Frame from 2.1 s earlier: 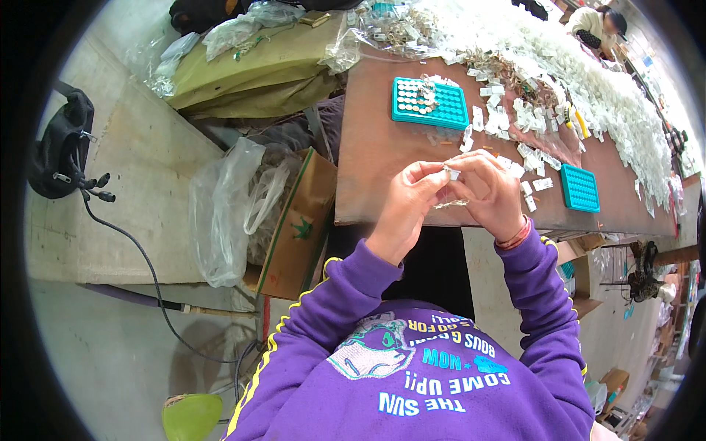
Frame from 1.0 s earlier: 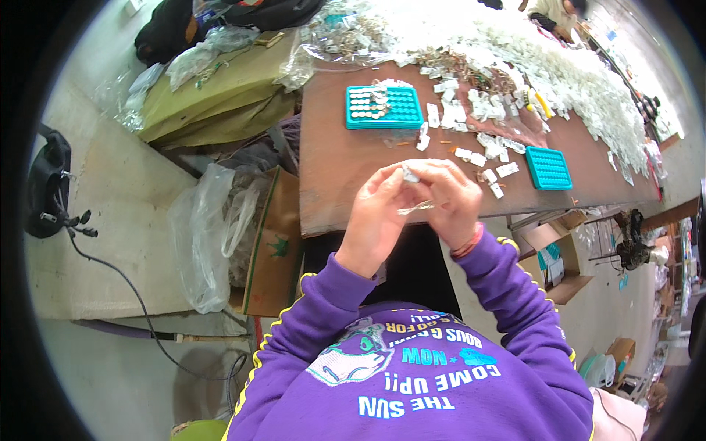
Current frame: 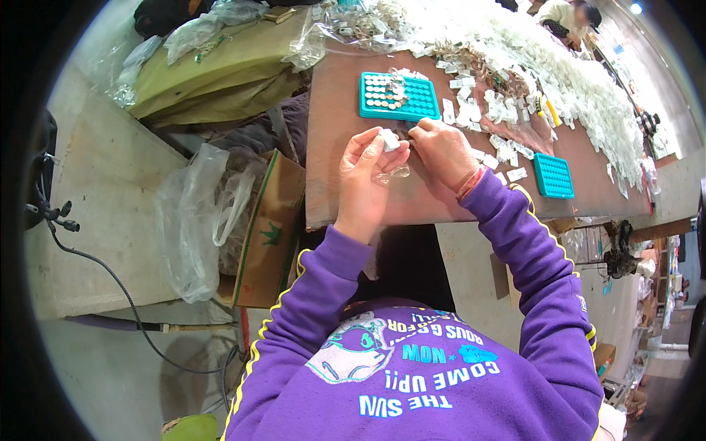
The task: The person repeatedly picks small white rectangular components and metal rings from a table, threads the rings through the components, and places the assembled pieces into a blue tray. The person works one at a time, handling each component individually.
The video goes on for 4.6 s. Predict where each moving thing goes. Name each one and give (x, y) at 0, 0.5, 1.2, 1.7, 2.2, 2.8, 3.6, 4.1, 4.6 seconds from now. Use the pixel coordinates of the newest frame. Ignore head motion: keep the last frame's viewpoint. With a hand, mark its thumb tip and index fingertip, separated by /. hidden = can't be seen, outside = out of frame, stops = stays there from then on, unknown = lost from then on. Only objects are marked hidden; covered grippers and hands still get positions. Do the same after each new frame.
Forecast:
white plastic battery case with coiled light wire: (389, 139) (392, 138) (392, 139) (392, 141) (401, 144) (406, 146) (412, 151) stops
left hand: (376, 142)/(380, 130) (377, 141)/(382, 128) (377, 140)/(381, 126) (377, 140)/(382, 129) (392, 143)/(393, 132) (393, 145)/(397, 134) (396, 143)/(408, 139) stops
right hand: (415, 144)/(418, 140) (417, 143)/(417, 138) (421, 143)/(420, 140) (426, 146)/(424, 144) (425, 161)/(422, 154) (434, 144)/(429, 145) (426, 148)/(427, 143) (420, 153)/(424, 147) (423, 153)/(426, 149)

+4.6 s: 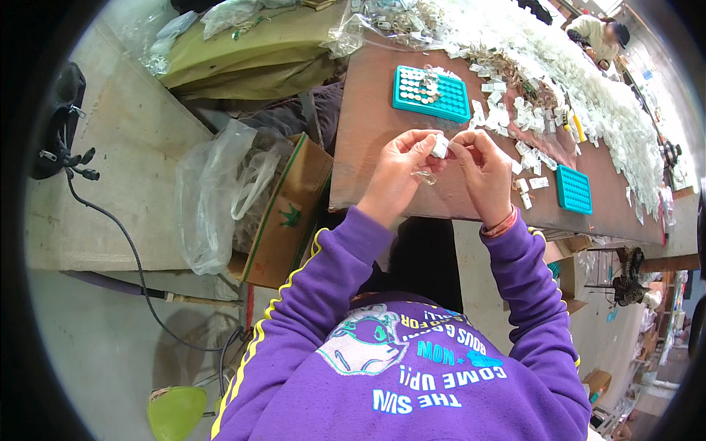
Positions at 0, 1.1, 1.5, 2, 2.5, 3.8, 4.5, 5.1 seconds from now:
white plastic battery case with coiled light wire: (439, 147) (437, 150) (507, 200) (489, 220) (487, 224) hidden hidden hidden
white hinged plastic battery case: (478, 112) (478, 112) (478, 112) (478, 112) (478, 112) (405, 155) (418, 133) hidden
coiled light wire with small circuit board: hidden hidden hidden hidden hidden (440, 72) (452, 145) (461, 165)
left hand: (427, 137)/(439, 135) (428, 144)/(435, 140) (500, 202)/(513, 193) (485, 213)/(486, 207) (490, 219)/(490, 213) (410, 156)/(402, 156) (444, 139)/(443, 126) (438, 152)/(439, 144)
right hand: (452, 148)/(455, 145) (450, 152)/(454, 144) (505, 214)/(510, 207) (496, 222)/(505, 221) (495, 226)/(501, 221) (448, 93)/(445, 82) (456, 135)/(455, 126) (454, 177)/(458, 163)

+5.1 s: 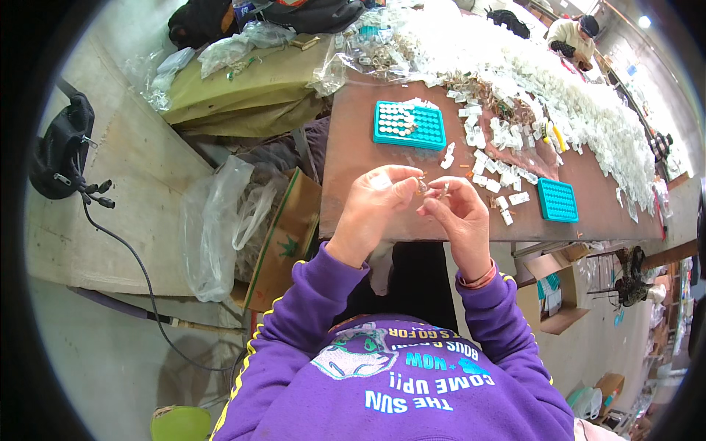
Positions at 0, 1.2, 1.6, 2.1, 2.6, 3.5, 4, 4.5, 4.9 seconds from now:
white hinged plastic battery case: hidden (390, 203) (400, 202) (418, 211) (438, 222) (417, 205) (402, 170) stops
coiled light wire with small circuit board: (435, 191) (431, 228) (431, 248) (434, 264) (429, 279) (443, 238) (422, 200) (416, 212) (412, 218)
left hand: (411, 181)/(414, 173) (396, 201)/(404, 185) (409, 220)/(403, 196) (418, 232)/(409, 221) (432, 246)/(425, 229) (416, 215)/(407, 210) (390, 170)/(398, 171) (401, 177)/(391, 174) (395, 179)/(390, 176)
right hand: (428, 202)/(431, 189) (432, 207)/(434, 200) (426, 222)/(423, 220) (429, 229)/(425, 230) (437, 234)/(423, 229) (431, 231)/(432, 231) (432, 198)/(430, 191) (413, 193)/(415, 190) (406, 203)/(411, 202)

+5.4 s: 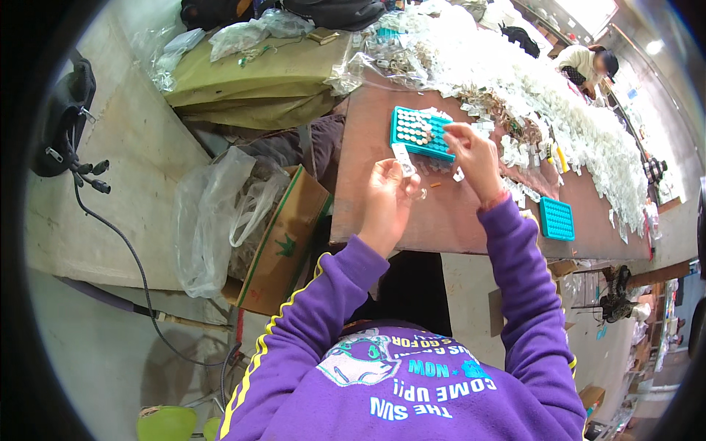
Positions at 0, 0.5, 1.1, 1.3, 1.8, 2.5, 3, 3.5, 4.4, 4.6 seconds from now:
white hinged plastic battery case: (405, 162) (413, 168) (415, 168) (416, 167) (414, 167) (419, 166) (424, 171) (412, 166) (418, 168) (419, 168)
coiled light wire with small circuit board: (419, 194) (419, 210) stops
small silver button battery: hidden hidden hidden hidden (437, 123) (421, 170) (424, 177) hidden hidden hidden
left hand: (395, 161)/(399, 161) (404, 169)/(405, 170) (406, 170)/(409, 168) (406, 169)/(410, 169) (404, 168)/(408, 166) (412, 171)/(414, 170) (412, 172)/(415, 172) (401, 167)/(407, 167) (407, 169)/(410, 168) (407, 169)/(410, 167)
right hand: (446, 136)/(446, 129) (430, 116)/(430, 113) (422, 115)/(422, 112) (425, 112)/(428, 110) (438, 122)/(439, 119) (428, 175)/(431, 172) (437, 176)/(430, 166) (429, 181)/(420, 164) (433, 133)/(427, 125) (441, 134)/(435, 127)

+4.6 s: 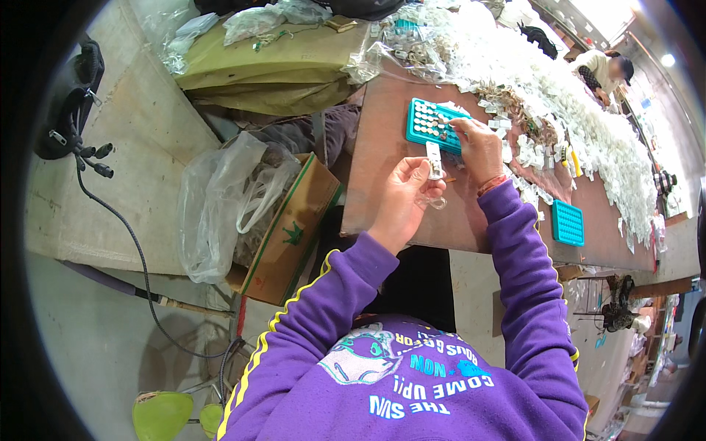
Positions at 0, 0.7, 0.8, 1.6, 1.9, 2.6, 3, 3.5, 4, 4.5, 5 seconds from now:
white hinged plastic battery case: (435, 162) (436, 162) (436, 163) (441, 170) (442, 173) (437, 165) (447, 179) (438, 178) (435, 177) (441, 173) (439, 171)
small silver button battery: (448, 123) (453, 133) (450, 132) (440, 166) (442, 171) hidden hidden hidden hidden hidden hidden
left hand: (423, 162)/(426, 161) (423, 163)/(427, 162) (423, 163)/(426, 162) (431, 167)/(433, 168) (434, 170)/(435, 170) (425, 163)/(429, 162) (436, 171)/(444, 170) (428, 164)/(435, 164) (420, 164)/(432, 164) (425, 167)/(433, 165) (421, 166)/(428, 162)
right hand: (457, 129)/(452, 122) (458, 136)/(457, 133) (456, 137)/(454, 132) (448, 172)/(447, 165) (450, 174)/(449, 166) (452, 179)/(453, 155) (453, 162)/(446, 163) (443, 178)/(445, 163) (438, 184)/(437, 167) (444, 182)/(442, 166) (455, 188)/(460, 164)

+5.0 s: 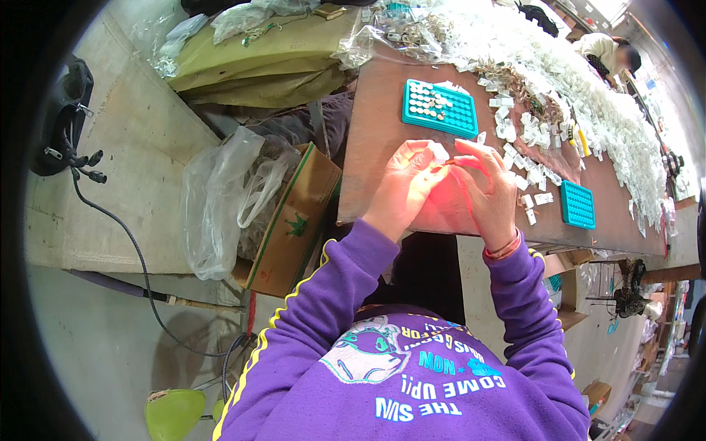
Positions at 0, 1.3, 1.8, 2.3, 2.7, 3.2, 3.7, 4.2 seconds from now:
white hinged plastic battery case: (438, 152) (439, 158) (446, 161) (446, 160) (445, 160) (450, 171) (452, 170) (453, 179)
thin orange plastic tab: hidden (497, 166) (498, 161) (498, 157) (499, 153) (452, 162) (458, 165) hidden
left hand: (418, 148)/(426, 143) (424, 154)/(429, 145) (432, 156)/(437, 150) (432, 154)/(437, 150) (432, 153)/(438, 149) (442, 158)/(452, 154) (443, 160)/(453, 158) (448, 167)/(456, 164)
right hand: (455, 170)/(459, 144) (517, 158)/(516, 153) (501, 146)/(496, 140) (494, 148)/(492, 146) (500, 147)/(499, 148) (458, 168)/(456, 159) (467, 171)/(468, 166) (469, 181)/(466, 176)

